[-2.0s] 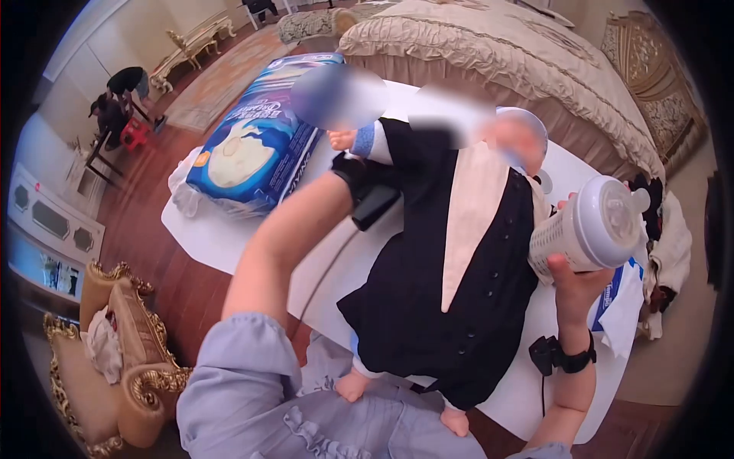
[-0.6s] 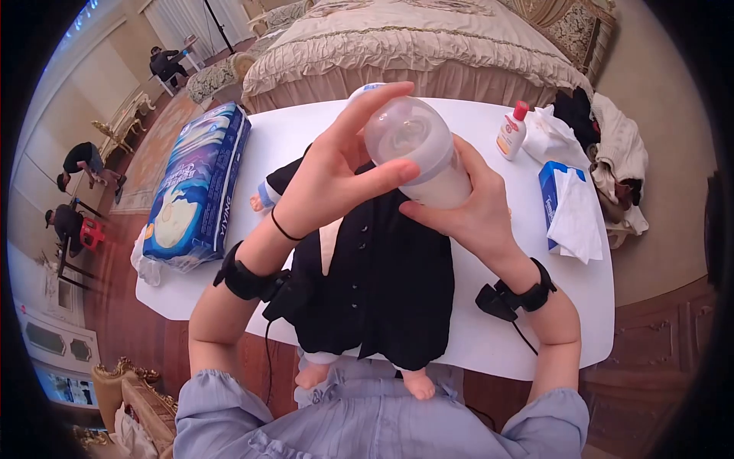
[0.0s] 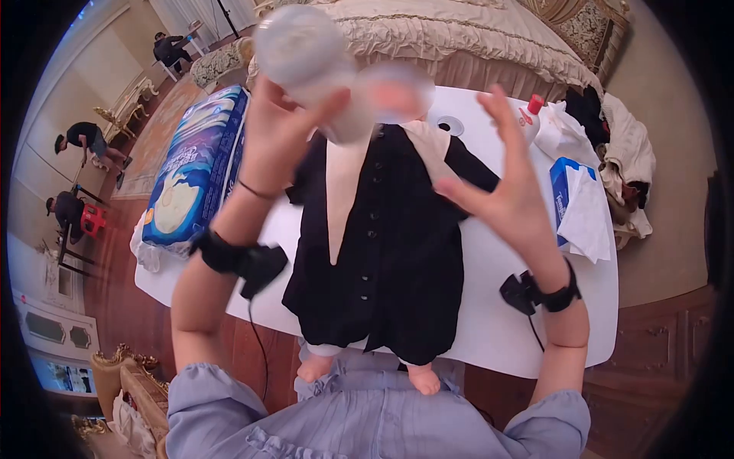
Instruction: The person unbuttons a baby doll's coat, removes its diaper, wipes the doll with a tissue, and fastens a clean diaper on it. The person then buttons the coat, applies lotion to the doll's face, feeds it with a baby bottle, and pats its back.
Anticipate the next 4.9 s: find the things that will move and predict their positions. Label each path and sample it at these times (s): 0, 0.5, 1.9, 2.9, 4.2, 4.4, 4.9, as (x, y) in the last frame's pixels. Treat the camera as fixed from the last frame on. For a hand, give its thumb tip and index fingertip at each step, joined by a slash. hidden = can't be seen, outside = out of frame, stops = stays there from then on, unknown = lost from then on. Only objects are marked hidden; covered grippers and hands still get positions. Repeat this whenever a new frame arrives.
clear baby bottle: (317, 75) (256, 104) (237, 131) stops
baby doll in black coat: (378, 224) (378, 224) (383, 223) (403, 204) (301, 222) (303, 212) (286, 232)
left hand: (349, 99)/(317, 59) (272, 101)/(247, 96) (375, 177)/(332, 130) (370, 184)/(303, 92) unknown
right hand: (443, 182)/(492, 95) (490, 203)/(495, 180) (472, 229)/(468, 217) (373, 224)/(382, 182) (304, 153)/(272, 94) (344, 190)/(338, 158) (260, 179)/(236, 121)

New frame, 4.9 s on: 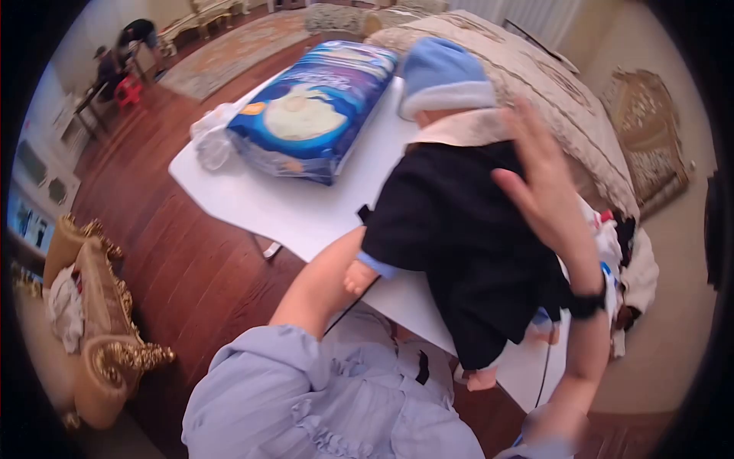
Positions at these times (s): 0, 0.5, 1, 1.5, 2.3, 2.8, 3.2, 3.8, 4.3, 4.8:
baby doll in black coat: (470, 218) hidden hidden hidden (458, 237) stops
right hand: (504, 172)/(513, 119) (500, 241)/(510, 175) (493, 256)/(492, 199) (487, 273)/(485, 221) (481, 211)/(484, 156) (483, 226)/(495, 162) (493, 268)/(495, 219) (487, 269)/(488, 216) (483, 283)/(489, 232) (482, 252)/(489, 199)

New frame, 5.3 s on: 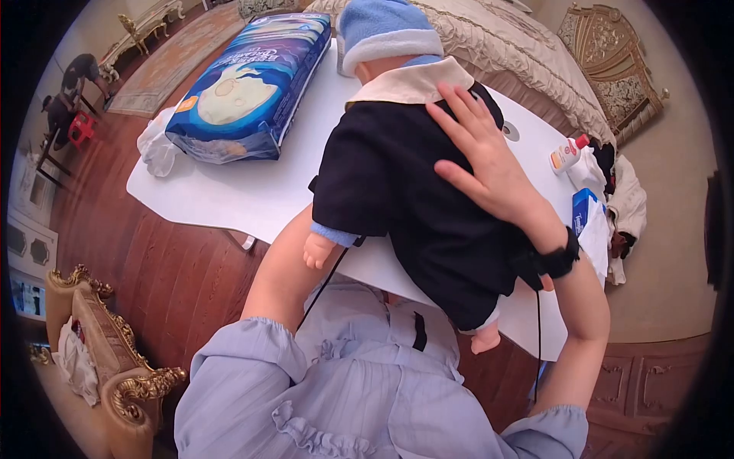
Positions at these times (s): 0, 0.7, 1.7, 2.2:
baby doll in black coat: (415, 184) (436, 180) (622, 157) (493, 203)
right hand: (440, 166)/(435, 106) (447, 194)/(448, 129) unknown

